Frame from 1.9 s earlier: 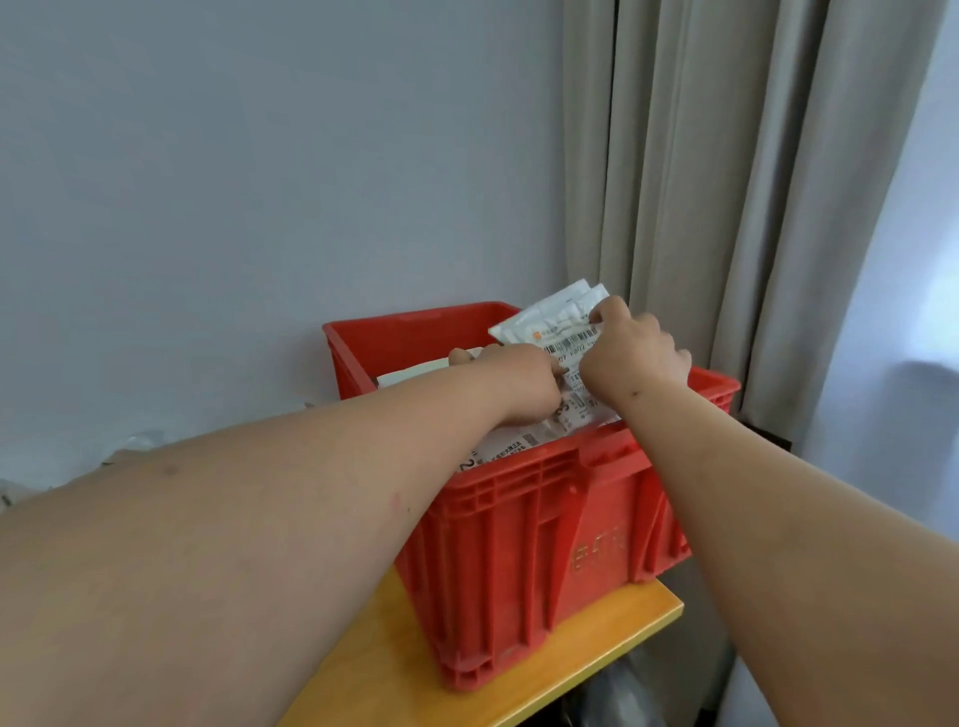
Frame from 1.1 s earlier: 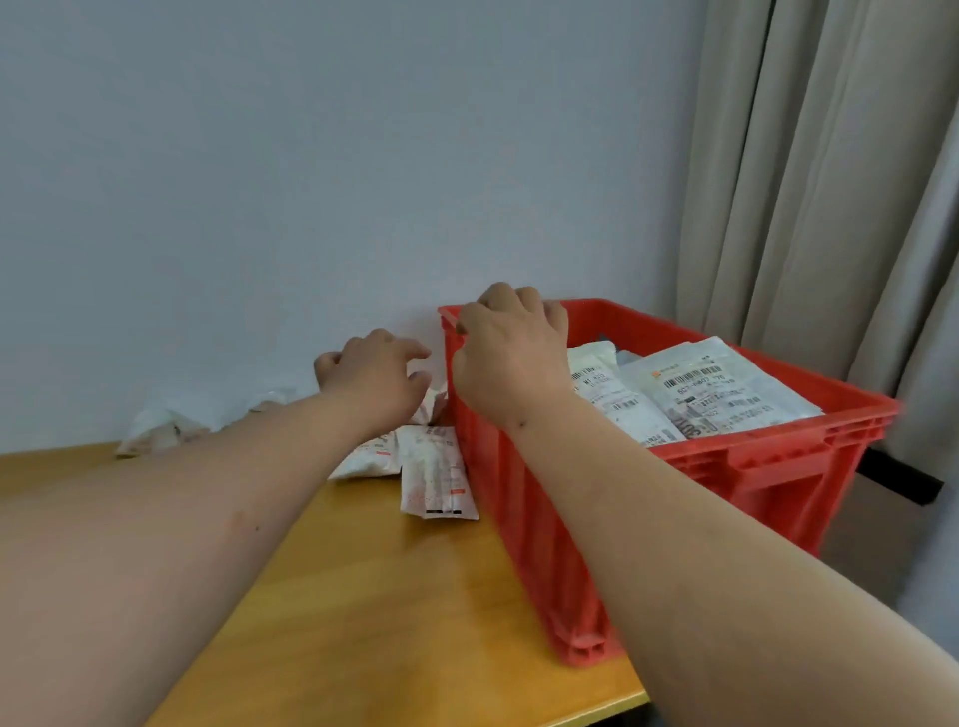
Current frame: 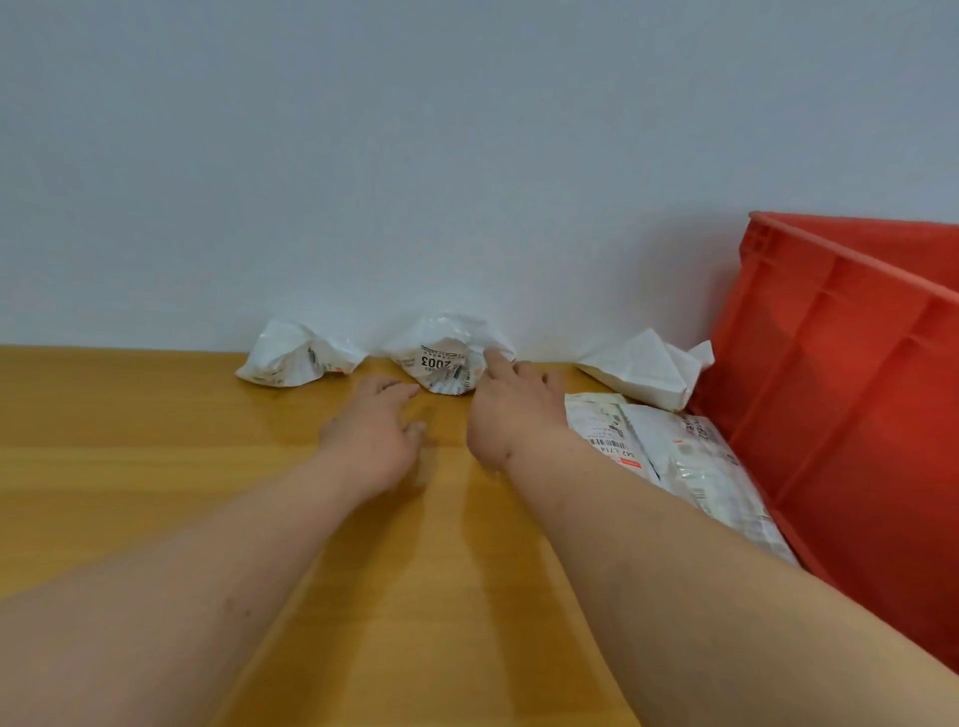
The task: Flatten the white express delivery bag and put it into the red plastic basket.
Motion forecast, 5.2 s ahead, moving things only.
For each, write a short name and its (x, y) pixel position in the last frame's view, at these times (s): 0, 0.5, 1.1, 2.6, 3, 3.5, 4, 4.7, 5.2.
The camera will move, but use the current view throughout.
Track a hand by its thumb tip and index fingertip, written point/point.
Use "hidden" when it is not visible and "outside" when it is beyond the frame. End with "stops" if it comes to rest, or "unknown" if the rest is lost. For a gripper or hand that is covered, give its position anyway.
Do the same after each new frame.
white delivery bag marked 2003: (447, 354) (447, 354) (459, 369) outside outside outside outside outside outside
left hand: (422, 419)/(415, 379) (412, 413)/(400, 360) (432, 367)/(444, 350) outside/(425, 627) outside/(437, 634) outside/(465, 604) outside/(471, 611) outside/(446, 637) outside/(445, 666)
right hand: (496, 414)/(483, 384) (517, 405)/(499, 376) (516, 416)/(501, 385) outside/(499, 608) outside/(510, 626) outside/(508, 618) (494, 709)/(484, 618) outside/(505, 678) outside/(506, 674)

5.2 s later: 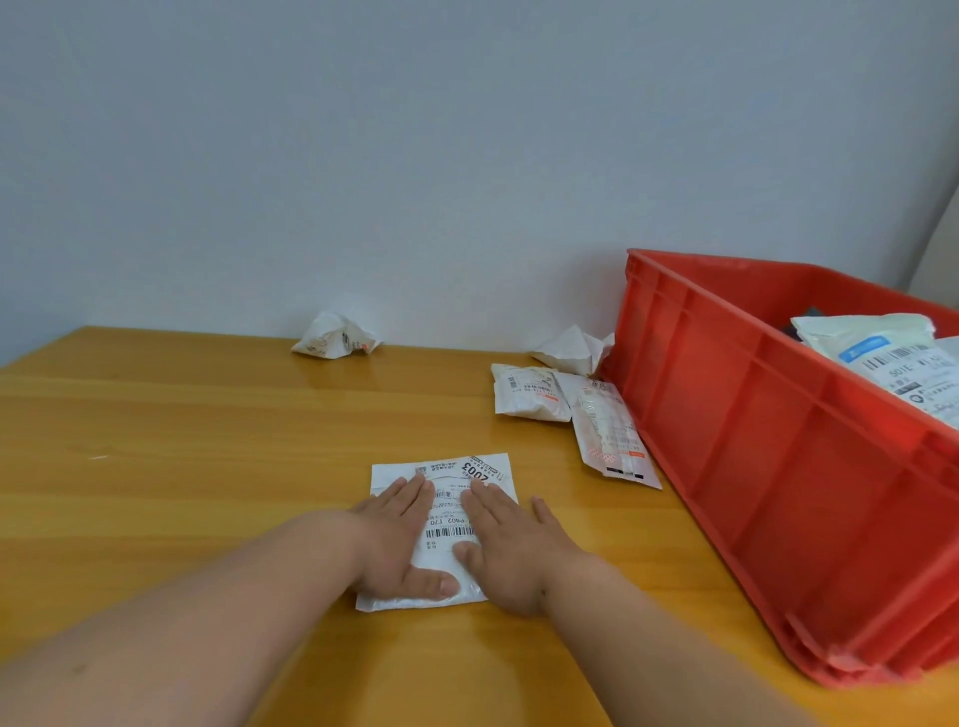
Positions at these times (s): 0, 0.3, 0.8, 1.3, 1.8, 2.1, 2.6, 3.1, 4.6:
white delivery bag marked 2003: (445, 531) (448, 526) (445, 524) (446, 532) (445, 542) (445, 541) (443, 540) (446, 532) (442, 557)
left hand: (465, 588)/(430, 481) (452, 590)/(437, 491) (458, 550)/(431, 494) (463, 530)/(434, 480) (445, 506)/(439, 466) (440, 504)/(438, 467) (440, 504)/(434, 464) (461, 510)/(439, 471) (495, 388)/(495, 365)
right hand: (459, 538)/(464, 484) (461, 538)/(465, 485) (458, 534)/(469, 490) (450, 529)/(454, 485) (449, 506)/(451, 471) (452, 500)/(453, 469) (453, 500)/(463, 464) (453, 512)/(470, 472) (560, 380)/(558, 359)

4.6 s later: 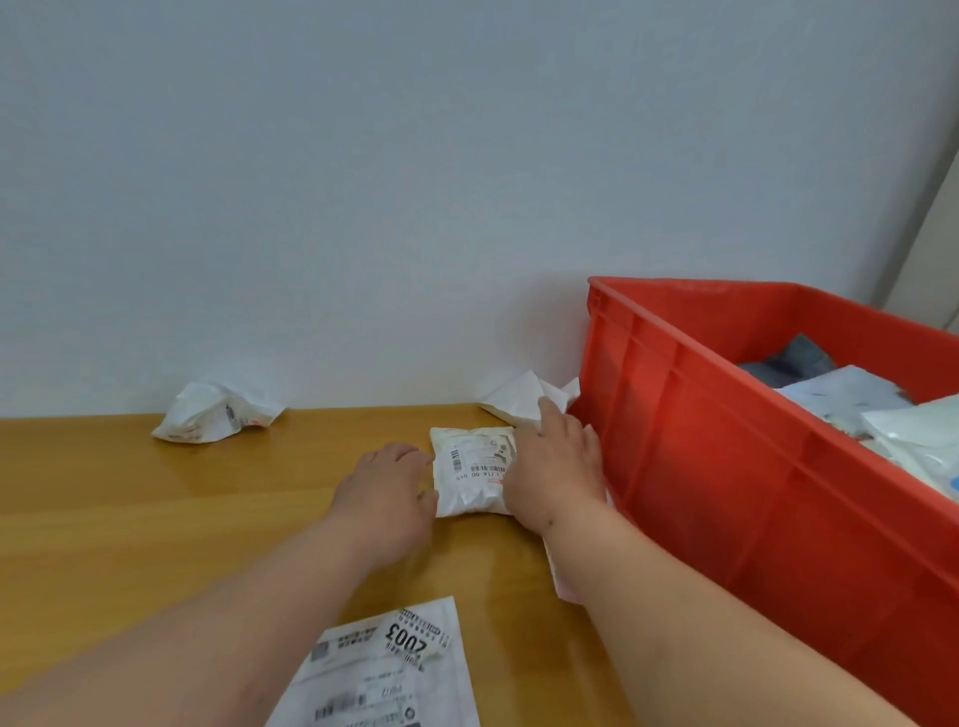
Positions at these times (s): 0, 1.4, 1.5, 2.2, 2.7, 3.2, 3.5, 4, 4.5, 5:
white delivery bag with yellow logo: (527, 397) (360, 476) (359, 486) (391, 665) (374, 689) (370, 724) outside outside outside outside
left hand: (433, 482)/(432, 443) (305, 532)/(315, 500) (277, 560)/(289, 498) (266, 616)/(282, 537) (281, 721)/(288, 622) (287, 713)/(315, 591) (346, 707)/(322, 618) (353, 722)/(322, 626) (349, 719)/(332, 631) (351, 720)/(348, 622)
right hand: (519, 461)/(514, 427) (437, 464)/(445, 452) (439, 489)/(451, 471) (394, 616)/(431, 616) (443, 701)/(464, 636) (442, 714)/(409, 625) (386, 689)/(383, 614) (368, 713)/(376, 626) (365, 708)/(382, 622) (377, 702)/(376, 616)

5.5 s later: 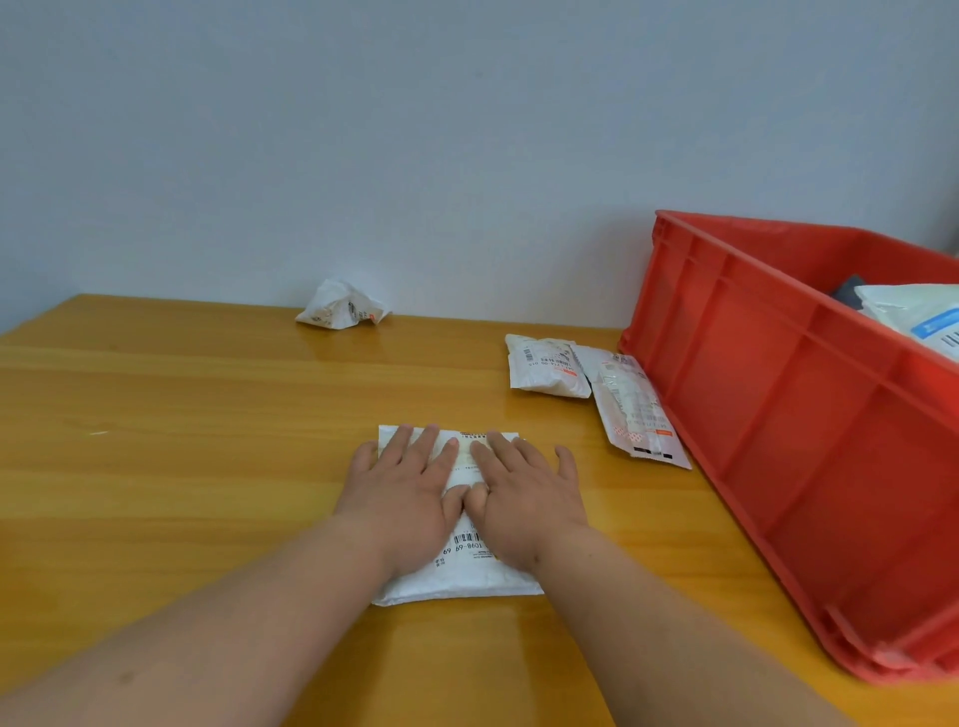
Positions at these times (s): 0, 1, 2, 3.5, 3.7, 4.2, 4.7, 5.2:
white delivery bag with yellow logo: (457, 514) (454, 520) (463, 523) (814, 89) (836, 146) (801, 226) (820, 278) (823, 289)
left hand: (465, 476)/(455, 432) (480, 609)/(440, 474) (411, 481)/(398, 469) (741, 150)/(761, 117) (762, 206)/(788, 158) (784, 247)/(776, 235) (762, 243)/(752, 267) (725, 230)/(715, 237)
right hand: (474, 477)/(474, 438) (463, 530)/(482, 462) (508, 490)/(521, 499) (844, 147)/(841, 105) (865, 194)/(860, 162) (846, 256)/(831, 249) (855, 290)/(825, 253) (793, 253)/(785, 245)

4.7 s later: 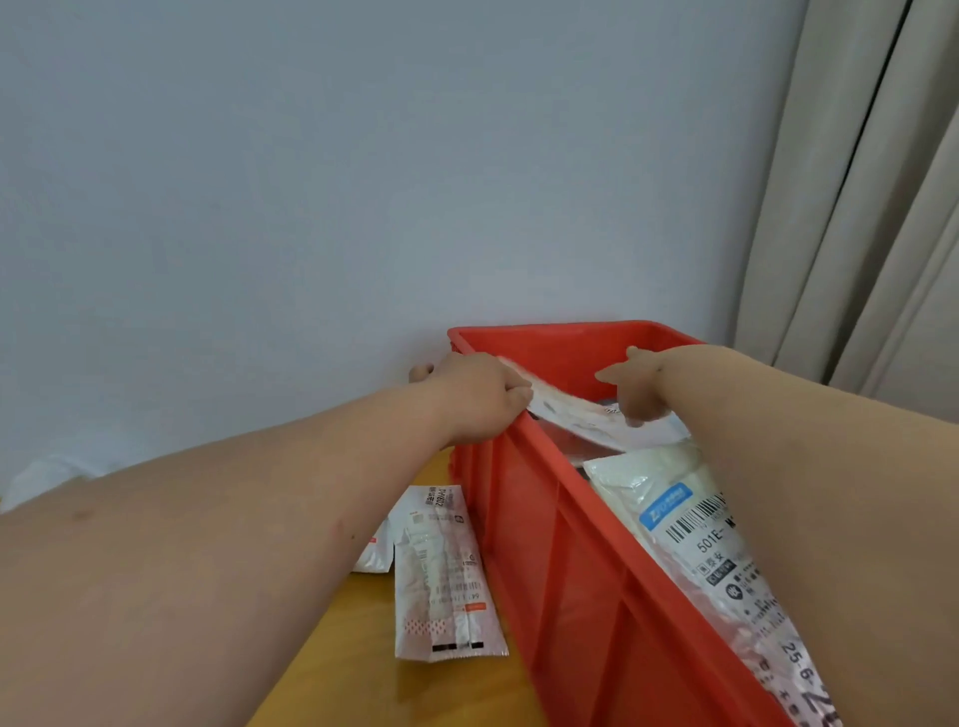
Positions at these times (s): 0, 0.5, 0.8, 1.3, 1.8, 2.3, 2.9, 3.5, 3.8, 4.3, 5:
long narrow white delivery bag: (444, 571) (444, 571) (444, 571) (424, 550) (387, 527) (186, 658) outside outside outside outside outside
left hand: (524, 382)/(526, 403) (471, 381)/(475, 380) (349, 463)/(351, 452) (265, 596)/(271, 565) (239, 581)/(243, 542) (98, 658)/(101, 667) outside outside outside outside outside/(218, 682)
right hand: (635, 410)/(607, 366) (560, 386)/(560, 371) (425, 394)/(419, 396) (384, 616)/(424, 520) (414, 523)/(419, 513) (313, 629)/(253, 624) outside/(246, 701) outside/(244, 720) outside/(243, 725) outside/(271, 721) outside/(263, 686)

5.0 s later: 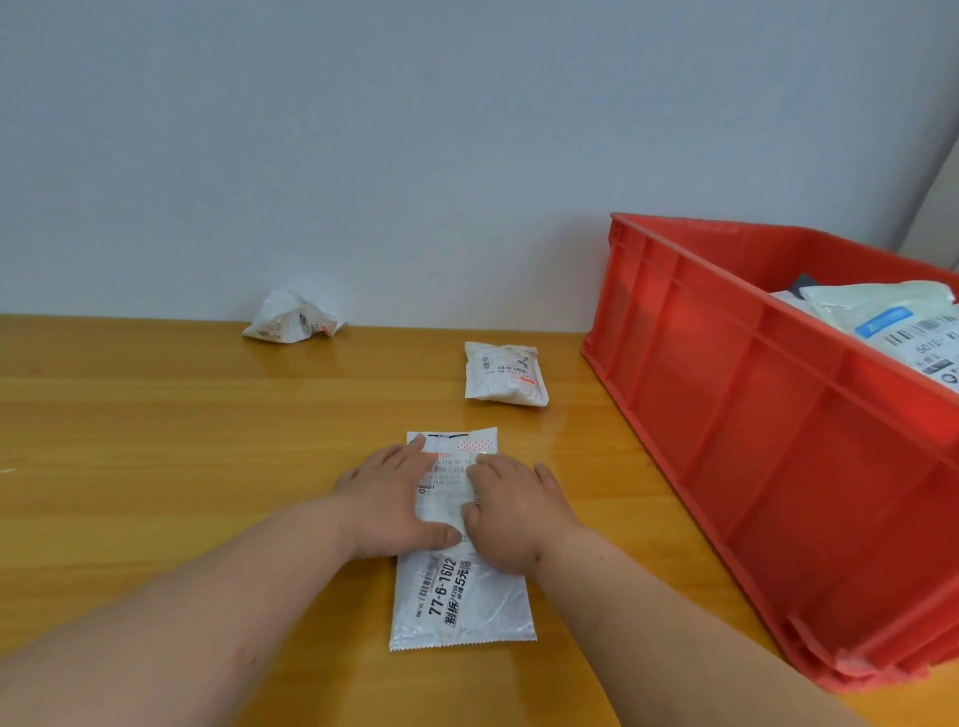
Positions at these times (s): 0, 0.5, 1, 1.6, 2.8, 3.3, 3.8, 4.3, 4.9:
long narrow white delivery bag: (457, 538) (456, 544) (460, 536) (454, 532) (458, 535) (458, 535) (455, 520) (523, 552) (521, 476)
small white delivery bag with red logo: (505, 373) (505, 373) (505, 373) (505, 373) (501, 367) (432, 367) (319, 411) (364, 474) (379, 544)
left hand: (461, 530)/(437, 448) (457, 538)/(434, 438) (465, 530)/(457, 451) (458, 597)/(445, 478) (465, 413)/(453, 385) (432, 375)/(421, 374) (286, 450)/(299, 417) (309, 492)/(338, 475) (370, 481)/(366, 447)
right hand: (468, 495)/(468, 457) (459, 476)/(467, 432) (463, 481)/(468, 470) (445, 536)/(468, 481) (503, 424)/(494, 412) (477, 444)/(445, 393) (374, 546)/(399, 481) (449, 441)/(439, 390) (407, 498)/(419, 466)

